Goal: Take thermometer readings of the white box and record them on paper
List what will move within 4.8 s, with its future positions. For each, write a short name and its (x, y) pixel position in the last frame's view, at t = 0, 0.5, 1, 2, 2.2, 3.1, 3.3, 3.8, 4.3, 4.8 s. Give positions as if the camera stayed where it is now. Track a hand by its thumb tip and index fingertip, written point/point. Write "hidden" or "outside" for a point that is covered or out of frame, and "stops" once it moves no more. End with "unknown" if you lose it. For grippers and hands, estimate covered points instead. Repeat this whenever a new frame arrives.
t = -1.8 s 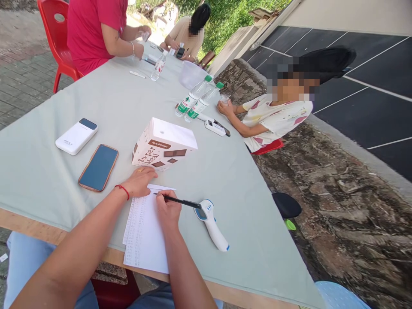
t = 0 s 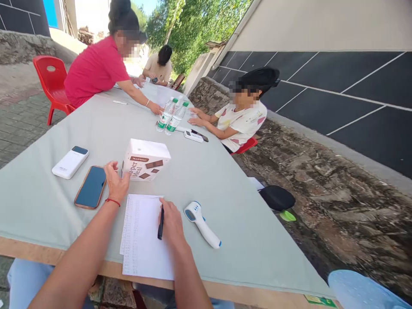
white box with chocolate pictures: (146, 160) (147, 162) (151, 170) (158, 176) (158, 174) (139, 159) (142, 160) (147, 161) stops
white and blue infrared thermometer: (202, 223) (198, 216) (192, 203) (177, 202) (177, 200) (221, 188) (193, 198) (206, 221) stops
black pen: (161, 221) (184, 259) (184, 259) (184, 259) (184, 259) (184, 259) (184, 259) (177, 245) (201, 221) (159, 197)
left hand: (127, 173)/(119, 164) (139, 179)/(129, 163) (142, 177)/(139, 173) (146, 183)/(142, 176) (146, 182)/(141, 176) (136, 171)/(123, 165) (136, 172)/(126, 162) (135, 175)/(124, 181) (138, 182)/(132, 188) (142, 184)/(135, 189)
right hand: (162, 212)/(156, 201) (197, 221)/(206, 213) (185, 206)/(177, 211) (172, 199)/(165, 206) (173, 198)/(166, 204) (201, 199)/(188, 195) (188, 205)/(191, 201) (181, 226)/(170, 223) (175, 208)/(176, 208) (152, 207)/(152, 207)

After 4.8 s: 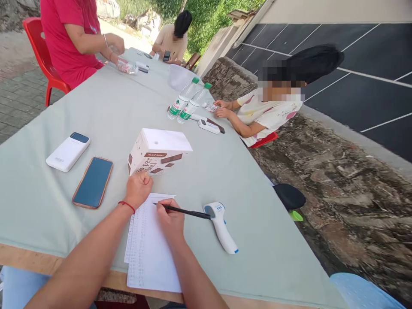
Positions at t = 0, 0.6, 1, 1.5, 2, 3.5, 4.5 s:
black pen: (183, 210) (177, 203) stops
left hand: (148, 178)/(141, 184) (151, 180)/(143, 183) (151, 180)/(143, 183) (151, 180)/(143, 183) (150, 181)/(143, 183) (150, 179)/(142, 182) (147, 197)/(153, 194)

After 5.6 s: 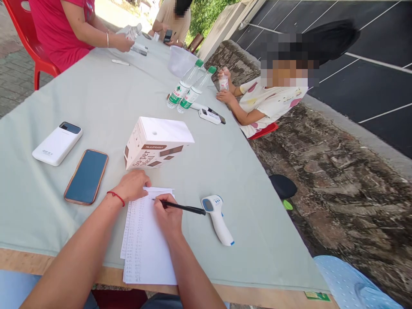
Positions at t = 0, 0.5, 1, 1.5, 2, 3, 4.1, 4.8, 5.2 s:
white box with chocolate pictures: (158, 143) (158, 143) (153, 142) (140, 142) (136, 167) (146, 168) hidden (150, 156) (156, 158)
white and blue infrared thermometer: (217, 219) (217, 219) (217, 219) (213, 210) (185, 264) (249, 300) (212, 205) (219, 218) (219, 218)
black pen: (181, 206) (179, 205) (227, 266) hidden hidden hidden hidden hidden hidden
left hand: (142, 192)/(148, 190) (142, 192)/(149, 190) (133, 156)/(123, 158) (137, 157)/(122, 146) (128, 184)/(119, 169) (132, 184)/(126, 169) unknown
right hand: (156, 201)/(156, 203) (157, 201)/(156, 203) (177, 202)/(168, 189) (205, 211)/(206, 206) (157, 235)/(151, 226) (169, 233)/(161, 232) (205, 211)/(210, 202) (174, 203)/(167, 203) (160, 197)/(159, 195)

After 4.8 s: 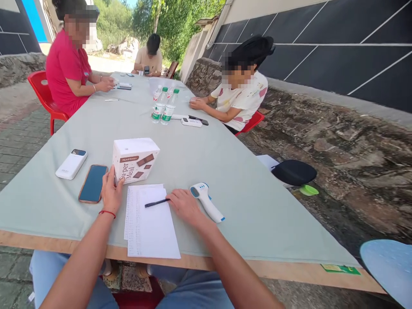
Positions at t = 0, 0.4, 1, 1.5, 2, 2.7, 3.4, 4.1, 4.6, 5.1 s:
black pen: (158, 203) (161, 187) (150, 183) (153, 186) (156, 189) (160, 192) (163, 193) (167, 195) (167, 196) (158, 201)
left hand: (123, 180)/(114, 166) (130, 187)/(113, 167) (139, 198)/(116, 169) (138, 198)/(115, 168) stops
right hand: (171, 199)/(166, 201) (154, 193)/(154, 192) (153, 197)/(153, 199) (152, 198)/(152, 199) (153, 198)/(152, 200) (153, 198)/(153, 199) (154, 197)/(154, 199) (155, 198)/(155, 200) (155, 198)/(155, 200) (165, 195)/(157, 187)

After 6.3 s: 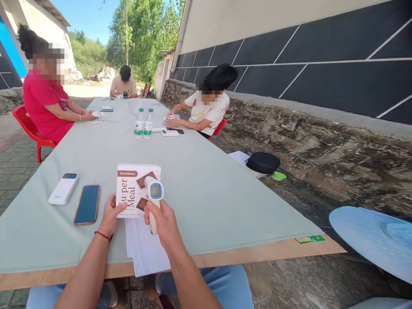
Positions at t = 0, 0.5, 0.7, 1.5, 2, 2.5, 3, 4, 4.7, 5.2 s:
white box with chocolate pictures: (138, 191) (138, 190) (136, 188) (120, 175) (129, 177) stops
white and blue infrared thermometer: (153, 200) (152, 200) (155, 197) (177, 188) (186, 197) (189, 203) stops
black pen: hidden hidden hidden (156, 216) (156, 216) (154, 213) (167, 210) stops
left hand: (126, 202)/(123, 195) (126, 202)/(124, 195) (126, 201)/(121, 192) (115, 196)/(107, 186) (124, 197)/(117, 207) (143, 228)/(140, 212) (142, 223)/(141, 213) (142, 223)/(143, 217) stops
right hand: (146, 201)/(145, 208) (145, 200)/(144, 205) (146, 199)/(147, 207) (175, 199)/(179, 189) (182, 204)/(180, 199) (164, 207)/(162, 210) (151, 212)/(151, 212) (148, 214)/(148, 215) stops

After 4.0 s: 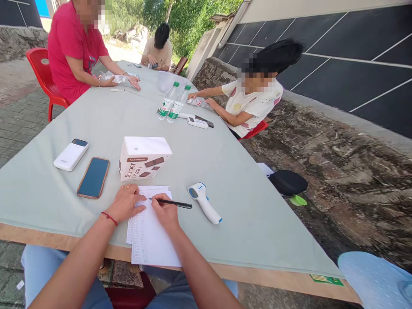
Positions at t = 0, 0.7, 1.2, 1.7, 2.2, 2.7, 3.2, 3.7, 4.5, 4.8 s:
white box with chocolate pictures: (144, 158) (144, 158) (144, 158) (144, 158) (144, 158) (144, 158) (144, 158) (145, 159) (148, 173) (150, 175)
white and blue infrared thermometer: (205, 202) (205, 202) (205, 202) (205, 202) (205, 202) (205, 202) (205, 202) (206, 201) (192, 201) (174, 203)
black pen: (171, 203) (172, 203) (173, 203) (173, 203) (172, 203) (173, 202) (174, 208) (159, 198) (159, 198) hidden
left hand: (144, 207)/(146, 201) (143, 207)/(146, 201) (143, 207)/(146, 200) (143, 207)/(146, 200) (144, 207)/(146, 200) (144, 207)/(146, 200) (132, 182)/(126, 179) (135, 179)/(122, 161) (136, 181)/(131, 173) (136, 183)/(132, 175)
right hand: (153, 200)/(152, 201) (154, 200)/(153, 201) (154, 200)/(154, 201) (155, 200)/(154, 201) (155, 200)/(154, 201) (156, 200)/(155, 200) (165, 195)/(160, 192) (184, 196)/(192, 185) (173, 201)/(168, 196) (157, 200)/(157, 206)

